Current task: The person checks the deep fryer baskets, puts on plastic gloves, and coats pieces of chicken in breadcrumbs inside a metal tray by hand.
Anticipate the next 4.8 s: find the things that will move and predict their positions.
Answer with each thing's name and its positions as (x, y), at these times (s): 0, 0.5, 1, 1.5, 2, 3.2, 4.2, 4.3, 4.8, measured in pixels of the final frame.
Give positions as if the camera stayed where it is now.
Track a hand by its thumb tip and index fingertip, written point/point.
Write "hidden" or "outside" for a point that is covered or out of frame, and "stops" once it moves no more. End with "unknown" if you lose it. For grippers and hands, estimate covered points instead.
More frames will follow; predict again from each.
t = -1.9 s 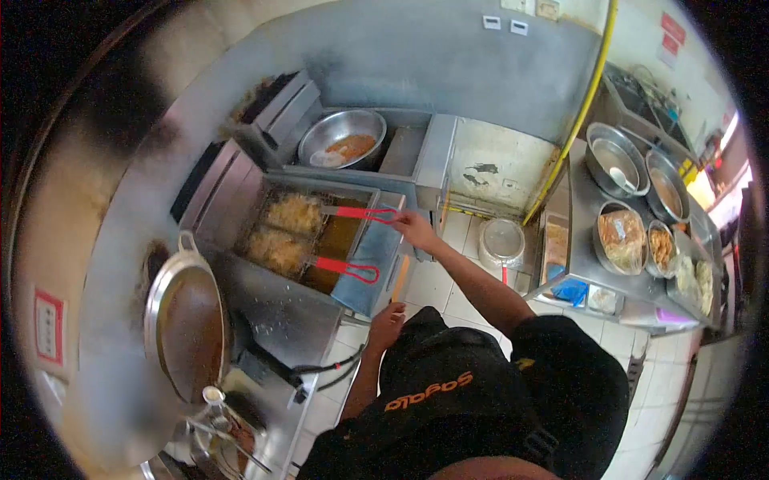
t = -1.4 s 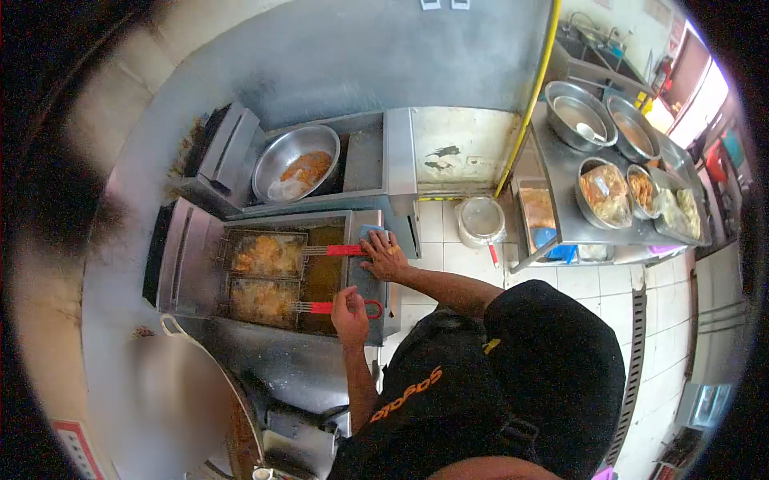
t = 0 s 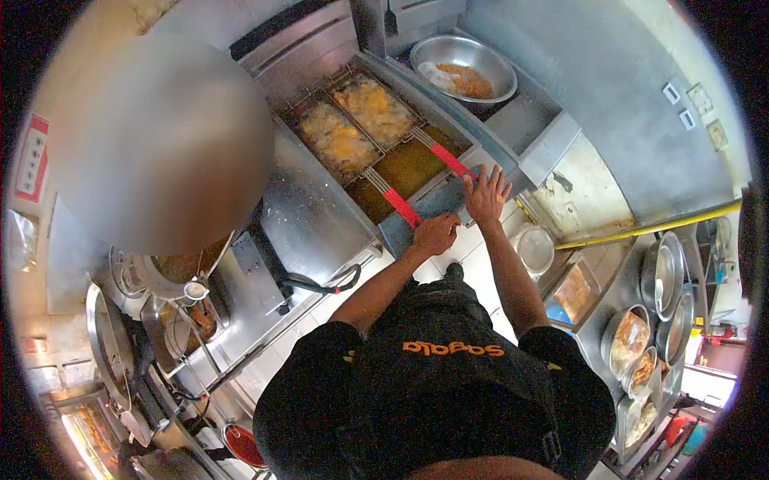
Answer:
left hand: (455, 228)/(456, 224) (461, 217)/(461, 214) (449, 233)/(452, 220) (497, 252)/(501, 241) (597, 434)/(621, 415) (578, 453)/(581, 445) (585, 473)/(583, 470) (586, 475)/(585, 472) (614, 465)/(617, 463)
right hand: (466, 179)/(486, 166) (468, 185)/(486, 172) (472, 191)/(491, 179) (505, 333)/(499, 342) (480, 441)/(479, 438) (542, 475)/(544, 475) outside outside (576, 475)/(574, 473)

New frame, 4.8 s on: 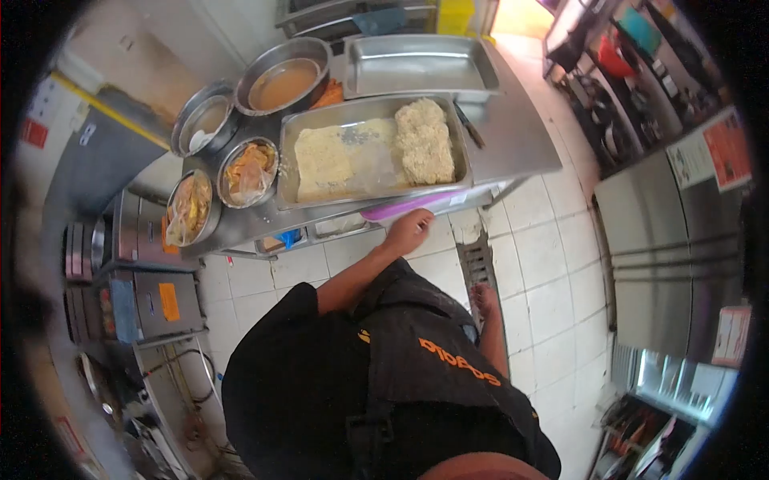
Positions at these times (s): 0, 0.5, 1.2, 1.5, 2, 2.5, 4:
left hand: (429, 229)/(430, 221) (354, 164)/(349, 160) (337, 156)/(334, 152) (338, 160)/(336, 158) (360, 159)/(357, 153) (377, 156)/(377, 152) (399, 158)/(402, 156)
right hand: (478, 284)/(473, 284) (383, 177)/(381, 177) (340, 182)/(335, 173) (325, 192)/(314, 179) (321, 199)/(308, 178) (339, 170)/(335, 151) (367, 148)/(368, 135)

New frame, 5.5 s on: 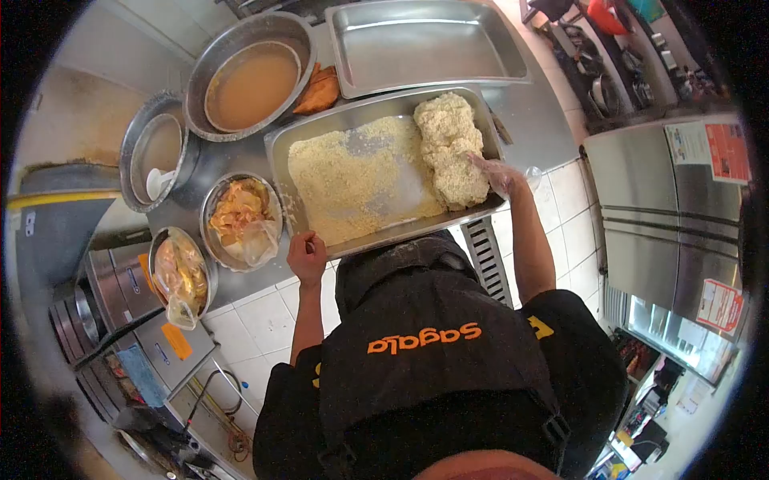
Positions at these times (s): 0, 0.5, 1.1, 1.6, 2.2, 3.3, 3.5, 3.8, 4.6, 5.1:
breaded chicken piece: (460, 180) (457, 182) (455, 183) (451, 183) (446, 185) (390, 199) (384, 202) (380, 207) (423, 161) (413, 46)
right hand: (472, 156)/(469, 163) (472, 159)/(470, 165) (467, 164)/(466, 169) (464, 172)/(462, 170) (456, 173)/(452, 175) (406, 207)/(412, 169) (404, 212)/(404, 184) (397, 210)/(401, 189) (437, 162)/(430, 146) (424, 34)/(421, 36)

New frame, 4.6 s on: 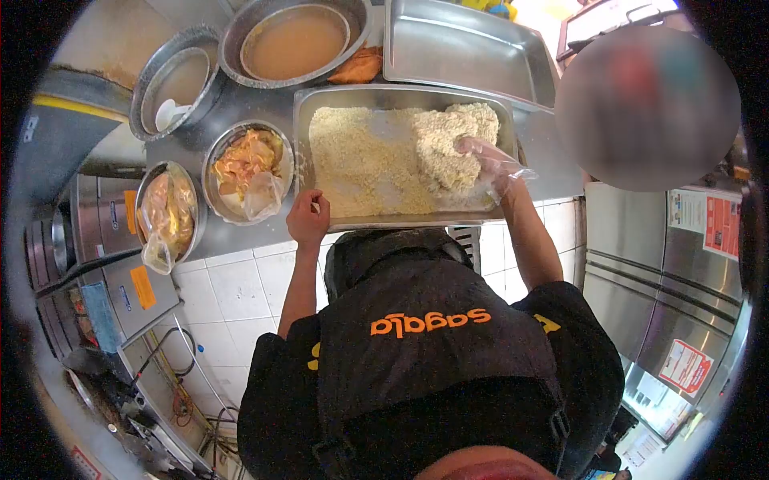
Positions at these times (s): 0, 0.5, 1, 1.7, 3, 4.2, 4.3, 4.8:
breaded chicken piece: (447, 156) (468, 49) (425, 14) (418, 28) stops
breaded chicken piece: (479, 130) (479, 130) (479, 130) (479, 130) (460, 146) (415, 158) (418, 152) (453, 137)
right hand: (461, 161)/(456, 145) (483, 41)/(477, 42) (435, 10)/(428, 11) (426, 13)/(424, 21) (462, 153)/(470, 158) (420, 164)/(438, 142) (426, 154)/(441, 141) (481, 133)/(466, 130)

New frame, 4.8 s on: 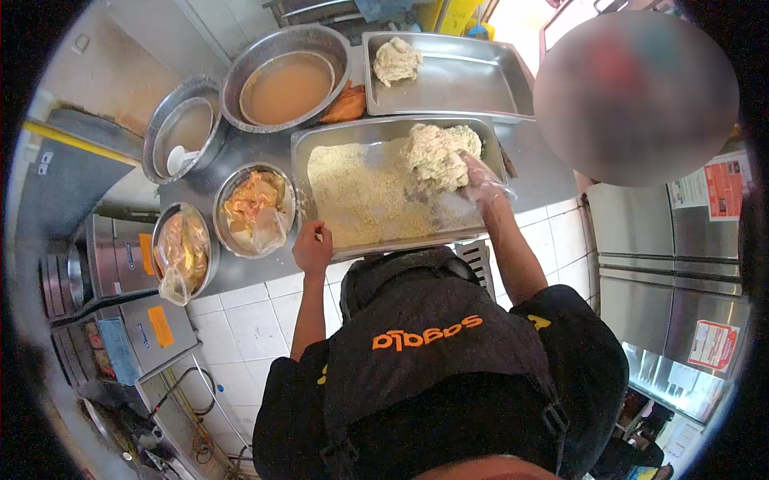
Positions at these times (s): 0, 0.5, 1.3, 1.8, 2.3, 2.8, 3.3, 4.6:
breaded chicken piece: (435, 157) (462, 61) (437, 61) stops
breaded chicken piece: (465, 142) (465, 142) (465, 142) (454, 143) (439, 150) (404, 156) (413, 158) (472, 63)
right hand: (460, 150)/(447, 150) (475, 54)/(464, 53) (459, 75)/(456, 75) (465, 140)/(456, 140) (442, 152)/(453, 146) (403, 176)/(408, 143) (420, 162)/(426, 144) (469, 73)/(464, 79)

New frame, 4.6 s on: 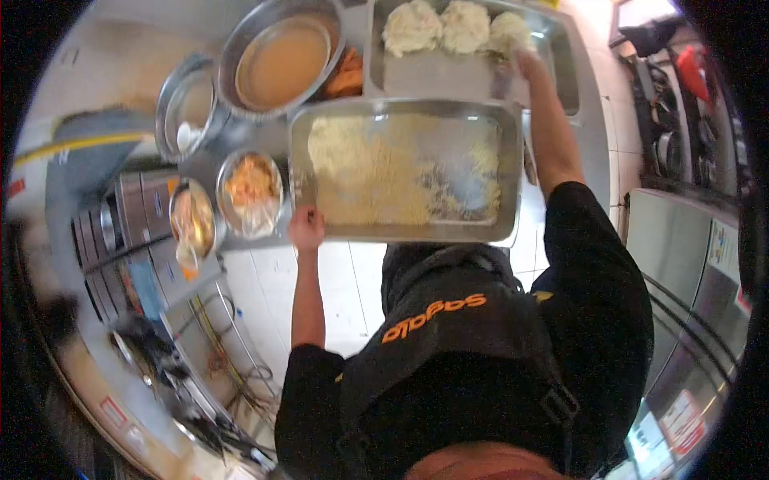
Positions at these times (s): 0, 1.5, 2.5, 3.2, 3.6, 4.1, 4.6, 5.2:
blue plastic bag: hidden (270, 284) (292, 182) (317, 263) (321, 354) (379, 266) (374, 189) (376, 187)
left hand: (318, 213)/(315, 211) (421, 333)/(422, 330) (413, 318)/(414, 318) (390, 334)/(382, 337) (357, 367)/(323, 379) (383, 317)/(359, 290) (368, 244)/(347, 229) (332, 227)/(334, 224)
right hand: (504, 47)/(498, 53) (372, 307)/(370, 299) (289, 183)/(293, 178) (321, 252)/(319, 253) (323, 377)/(316, 372) (401, 340)/(396, 309) (441, 189)/(455, 171) (434, 207)/(436, 194)

